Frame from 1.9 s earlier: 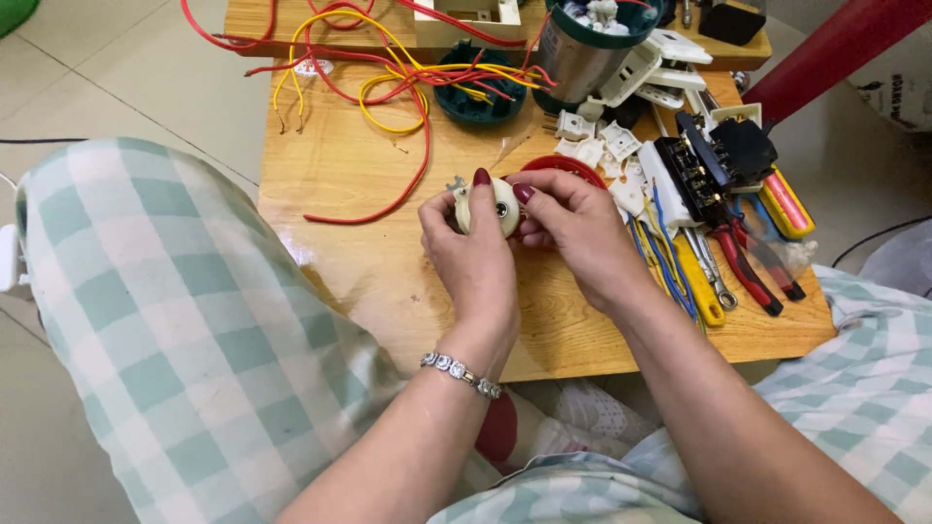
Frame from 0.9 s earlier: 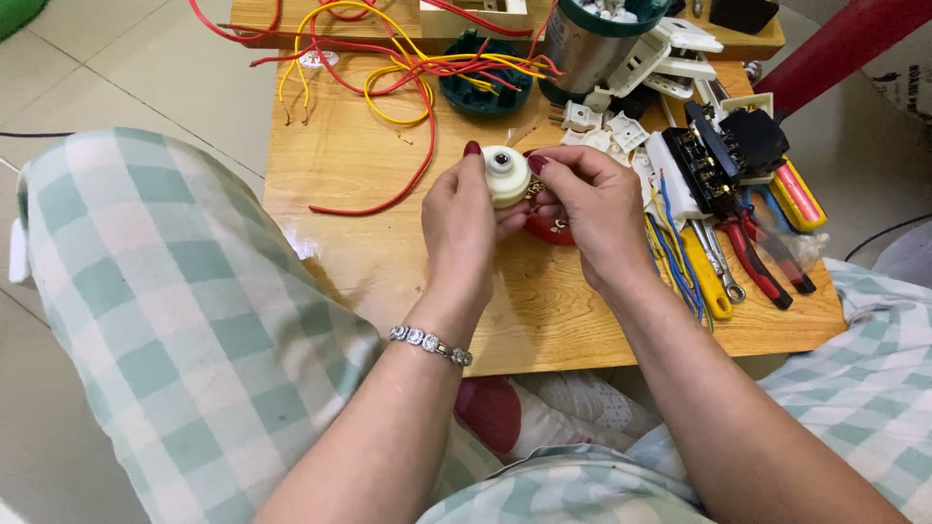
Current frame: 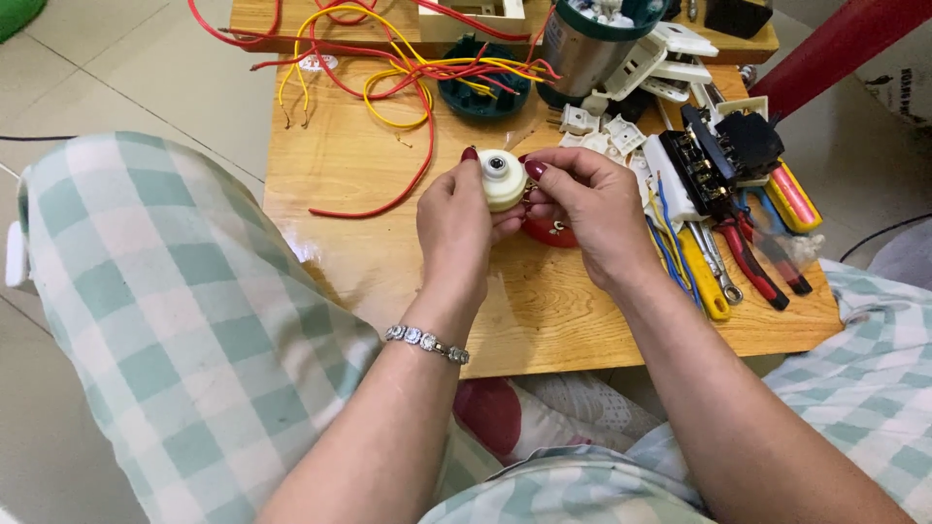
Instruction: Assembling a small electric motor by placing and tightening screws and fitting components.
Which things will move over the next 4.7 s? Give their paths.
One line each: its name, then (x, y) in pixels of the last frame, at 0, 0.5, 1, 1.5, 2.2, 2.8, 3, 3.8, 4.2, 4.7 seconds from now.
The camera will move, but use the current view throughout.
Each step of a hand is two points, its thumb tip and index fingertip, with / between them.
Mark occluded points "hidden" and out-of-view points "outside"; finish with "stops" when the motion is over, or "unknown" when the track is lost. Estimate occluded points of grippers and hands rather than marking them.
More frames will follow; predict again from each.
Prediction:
small electric motor with cream plastic gear housing: (499, 179) (499, 180) (500, 181) (501, 181) (502, 179) (501, 180) (501, 179) (502, 180) (500, 182) (480, 170)
left hand: (469, 166)/(479, 170) (470, 166)/(480, 171) (472, 166)/(484, 170) (469, 165)/(482, 170) (468, 162)/(481, 170) (471, 163)/(481, 169) (470, 162)/(482, 169) (469, 160)/(483, 169) (468, 162)/(479, 168) (451, 159)/(451, 159)

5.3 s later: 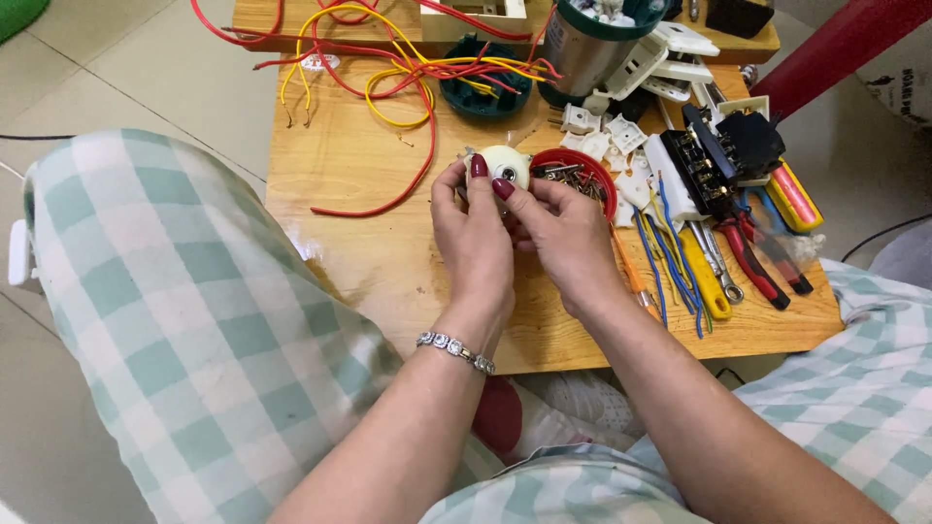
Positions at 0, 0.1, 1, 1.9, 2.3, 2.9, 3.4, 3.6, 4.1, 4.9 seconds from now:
left hand: (475, 160)/(470, 165) (471, 162)/(467, 165) (460, 168)/(459, 167) (468, 167)/(461, 156) (457, 167)/(451, 157) (445, 154)/(447, 166) (456, 155)/(465, 149) (470, 151)/(466, 151) (471, 157)/(471, 148) (472, 161)/(479, 146)
right hand: (495, 183)/(508, 188) (496, 183)/(507, 185) (508, 229)/(522, 173) (523, 192)/(520, 193) (522, 189)/(514, 192) (542, 180)/(517, 189) (538, 193)/(517, 198) (536, 196)/(515, 200) (568, 243)/(556, 233) (640, 293)/(645, 282)

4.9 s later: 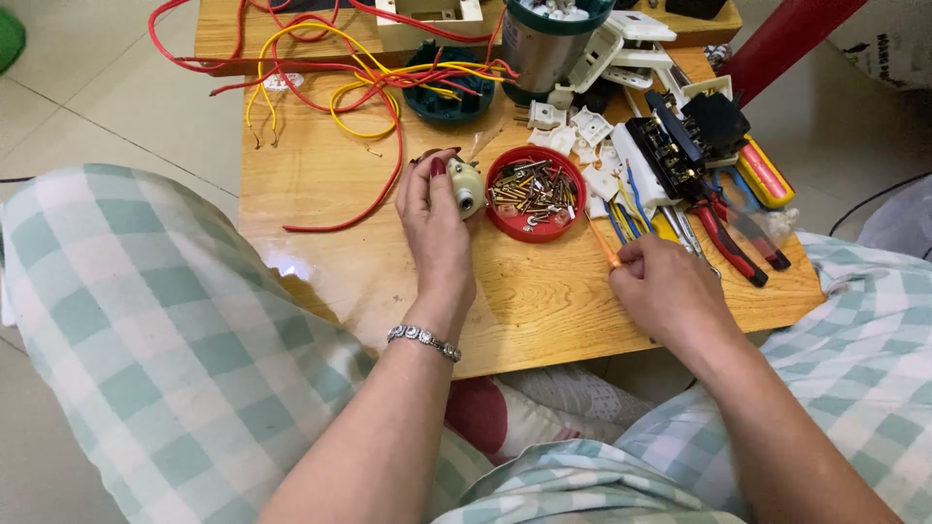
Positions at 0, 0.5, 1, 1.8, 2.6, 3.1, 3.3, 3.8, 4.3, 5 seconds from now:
orange-handled screwdriver: (609, 253) (541, 216) (519, 220) (508, 217) (509, 219) (505, 232) (504, 230) (507, 236) (502, 233) (513, 238)
left hand: (443, 164)/(449, 150) (443, 160)/(452, 143) (439, 163)/(444, 146) (444, 171)/(452, 159) (447, 171)/(451, 162) (455, 180)/(467, 169) (452, 174)/(458, 163) (453, 179)/(460, 169) stops
right hand: (621, 279)/(627, 268) (558, 247)/(556, 225) (536, 245)/(530, 225) (527, 240)/(508, 212) (524, 236)/(509, 211) (517, 231)/(497, 230) (503, 252)/(502, 226) (514, 235)/(501, 237) (508, 246)/(494, 236) (510, 254)/(503, 231)

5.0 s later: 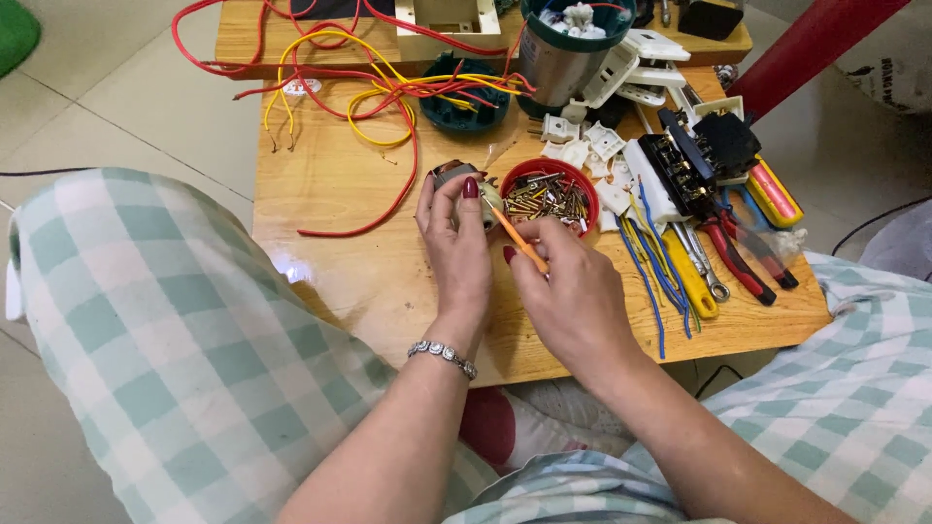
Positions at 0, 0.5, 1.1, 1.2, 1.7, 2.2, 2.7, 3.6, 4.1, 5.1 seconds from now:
right hand: (520, 261)/(513, 238) (515, 246)/(503, 243) (522, 257)/(510, 242) (524, 255)/(510, 243) (522, 266)/(510, 236) (514, 240)/(507, 237) (528, 248)/(517, 239) (526, 264)/(528, 254) (512, 270)/(523, 254) (529, 246)/(518, 246)

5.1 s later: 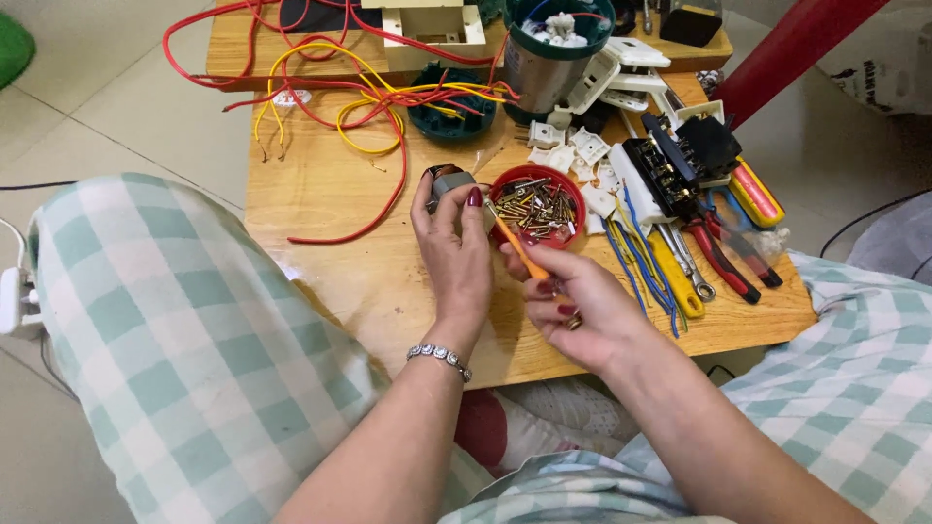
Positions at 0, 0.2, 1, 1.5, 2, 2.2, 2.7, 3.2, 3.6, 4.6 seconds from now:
orange-handled screwdriver: (526, 258) (524, 261) (518, 243) (529, 253) (526, 250) (529, 247) (520, 244) (526, 250) (521, 249) (516, 276)
right hand: (526, 246)/(515, 246) (525, 241)/(514, 252) (517, 258)/(519, 246) (538, 250)/(530, 247) (534, 271)/(515, 235) (538, 263)/(516, 229) (529, 258)/(512, 239) (528, 239)/(510, 240) (522, 249)/(505, 237) (513, 259)/(508, 265)

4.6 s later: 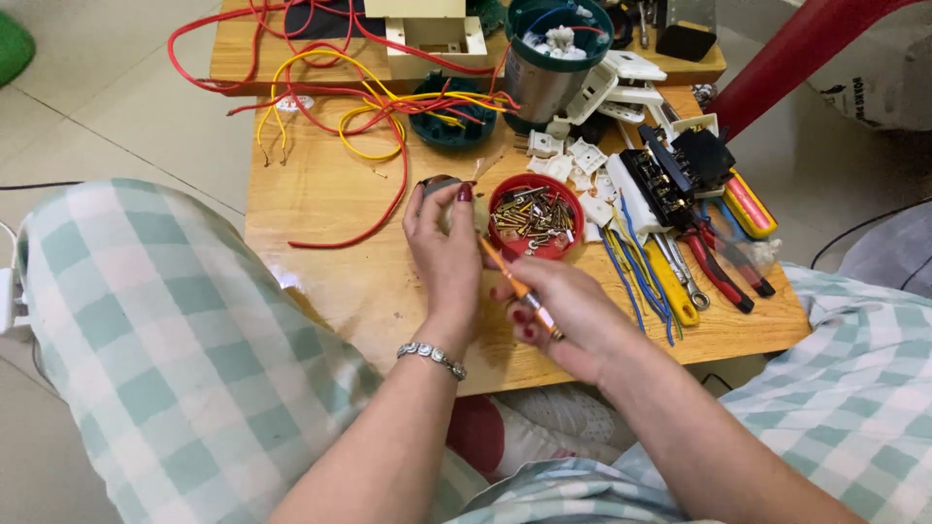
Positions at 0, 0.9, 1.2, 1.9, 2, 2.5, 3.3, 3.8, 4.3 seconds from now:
orange-handled screwdriver: (514, 282) (524, 272) (505, 265) (511, 246) (514, 239) (525, 215) (525, 255) (518, 250) (511, 263)
left hand: (466, 199)/(469, 194) (447, 174)/(445, 173) (442, 181)/(438, 171) (454, 182)/(401, 181) (450, 179)/(409, 181) (429, 172)/(455, 185) (442, 172)/(417, 175) (412, 169)/(437, 184) (422, 166)/(412, 180)
right hand: (512, 265)/(507, 271) (511, 249)/(497, 246) (509, 208)/(485, 228) (525, 188)/(491, 207) (524, 184)/(496, 201) (540, 167)/(510, 176) (532, 279)/(523, 251) (532, 276)/(522, 250) (522, 284)/(511, 265)

